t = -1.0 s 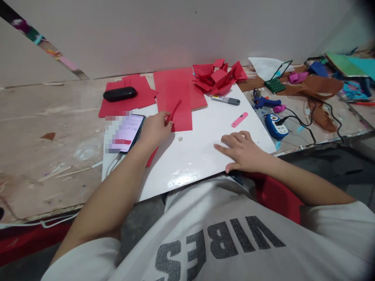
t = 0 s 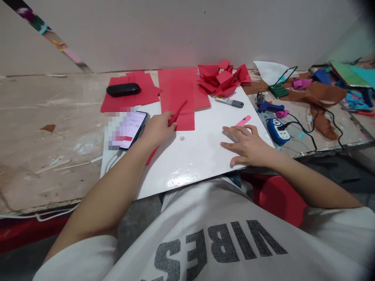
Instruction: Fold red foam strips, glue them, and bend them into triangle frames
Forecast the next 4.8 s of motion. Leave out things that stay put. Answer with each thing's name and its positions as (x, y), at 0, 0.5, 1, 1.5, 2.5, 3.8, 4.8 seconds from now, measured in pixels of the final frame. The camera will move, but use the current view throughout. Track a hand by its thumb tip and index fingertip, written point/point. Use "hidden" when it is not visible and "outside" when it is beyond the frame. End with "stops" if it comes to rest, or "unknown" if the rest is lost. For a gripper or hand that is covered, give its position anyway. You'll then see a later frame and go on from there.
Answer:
wide red foam rectangle: (183, 108) (183, 108) (183, 108) (183, 108) (183, 108) (194, 109) (182, 105)
left hand: (174, 124)/(174, 117) (174, 123)/(173, 116) (177, 123)/(174, 116) (177, 122)/(174, 119) (177, 123)/(176, 120) (182, 126)/(184, 103) (173, 106)/(167, 118)
right hand: (226, 166)/(220, 145) (220, 163)/(219, 137) (225, 166)/(220, 140) (216, 160)/(215, 132) (222, 173)/(207, 148) (204, 109)/(199, 106) (266, 140)/(266, 140)

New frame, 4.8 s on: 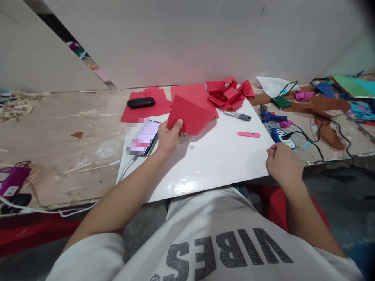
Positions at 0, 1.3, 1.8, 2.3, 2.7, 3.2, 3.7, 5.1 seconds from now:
wide red foam rectangle: (191, 116) (196, 132) (193, 151) (206, 169) (205, 163) (204, 164) (204, 162) (205, 165)
left hand: (184, 117)/(177, 127) (179, 118)/(181, 115) (169, 153)/(171, 143) (183, 185)/(190, 183) (174, 186)/(176, 186) (160, 135)/(155, 126) (200, 186)/(195, 175) (191, 179)/(190, 182)
right hand: (270, 149)/(270, 149) (214, 144)/(200, 128) (215, 148)/(214, 152) (229, 164)/(222, 161) (226, 166)/(221, 165) (225, 167)/(219, 168) (224, 170)/(216, 169) (212, 175)/(218, 182)

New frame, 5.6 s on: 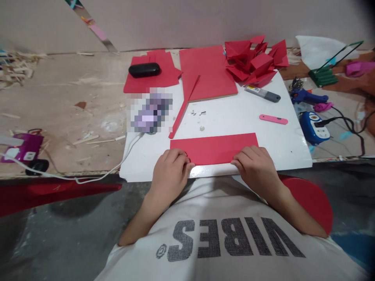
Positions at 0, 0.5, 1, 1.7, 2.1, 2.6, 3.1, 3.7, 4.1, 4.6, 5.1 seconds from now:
left hand: (191, 161)/(188, 165) (180, 160)/(178, 166) (174, 160)/(173, 163) (188, 166)/(192, 161) (158, 130)/(150, 121) (150, 130)/(140, 123) (156, 119)/(146, 107) (201, 178)/(197, 162) (164, 134)/(158, 124) (201, 167)/(199, 168) (204, 163)/(202, 165)
right hand: (234, 157)/(238, 164) (247, 154)/(249, 160) (252, 154)/(251, 158) (241, 163)/(231, 164) (234, 162)/(227, 162) (233, 162)/(227, 162) (233, 162)/(227, 162) (233, 162)/(228, 163) (233, 162)/(229, 164) (233, 162)/(231, 165) (220, 161)/(223, 168)

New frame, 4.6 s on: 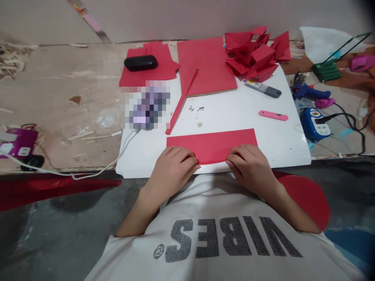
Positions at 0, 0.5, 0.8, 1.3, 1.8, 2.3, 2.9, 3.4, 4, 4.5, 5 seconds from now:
wide red foam rectangle: (212, 147) (213, 146) (213, 145) (212, 146) (211, 146) (211, 146) (212, 146) (213, 146) (216, 150) stops
smartphone with charging cable: (148, 108) (148, 108) (148, 108) (148, 108) (150, 108) (150, 107) (153, 128) (154, 138) (150, 139) stops
left hand: (199, 164)/(196, 164) (202, 159)/(200, 161) (205, 158)/(199, 160) (195, 156)/(192, 157) (161, 123)/(153, 118) (158, 118)/(144, 103) (157, 140)/(146, 123) (157, 150)/(144, 132) (204, 171)/(204, 165) (199, 160)/(199, 165) (198, 161)/(196, 165)
right hand: (231, 159)/(229, 162) (218, 158)/(221, 165) (214, 156)/(222, 161) (219, 152)/(228, 159) (224, 151)/(233, 159) (223, 152)/(232, 159) (221, 153)/(234, 161) (223, 155)/(236, 163) (232, 161)/(237, 165) (231, 160)/(235, 164) (228, 156)/(235, 164)

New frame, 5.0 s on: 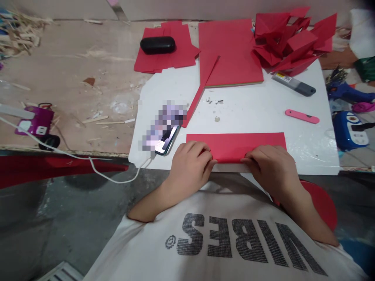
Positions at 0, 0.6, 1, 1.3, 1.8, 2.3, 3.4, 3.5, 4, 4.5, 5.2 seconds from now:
smartphone with charging cable: (165, 130) (165, 130) (165, 130) (166, 132) (163, 131) hidden (163, 106) stops
left hand: (212, 157)/(209, 162) (207, 157)/(204, 161) (205, 157)/(202, 160) (175, 146)/(165, 139) (171, 150)/(145, 120) unknown
right hand: (244, 156)/(251, 165) (250, 155)/(256, 163) (262, 154)/(264, 162) (262, 155)/(265, 162) (258, 156)/(263, 158) (257, 155)/(264, 157) (257, 153)/(262, 156) (258, 152)/(262, 156) (242, 160)/(248, 166) (250, 152)/(253, 160) (254, 158)/(249, 166)

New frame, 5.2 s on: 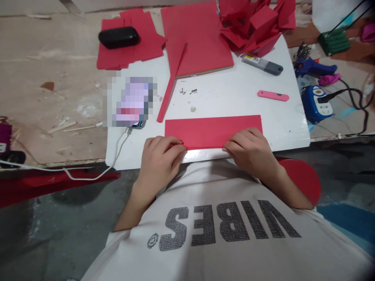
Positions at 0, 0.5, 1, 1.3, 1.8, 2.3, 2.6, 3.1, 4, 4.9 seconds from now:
left hand: (181, 149)/(185, 151) (183, 149)/(184, 153) (179, 145)/(177, 151) (170, 145)/(168, 151) (169, 147)/(176, 144) (211, 170)/(209, 139) (213, 175)/(210, 139) (210, 168)/(211, 141) (209, 165)/(213, 141) (189, 159)/(187, 155)
right hand: (234, 143)/(231, 151) (231, 146)/(232, 152) (234, 141)/(239, 150) (242, 139)/(247, 148) (252, 140)/(257, 147) (258, 136)/(260, 143) (239, 142)/(237, 142) (213, 159)/(213, 143) (234, 151)/(238, 139) (248, 148)/(251, 146)

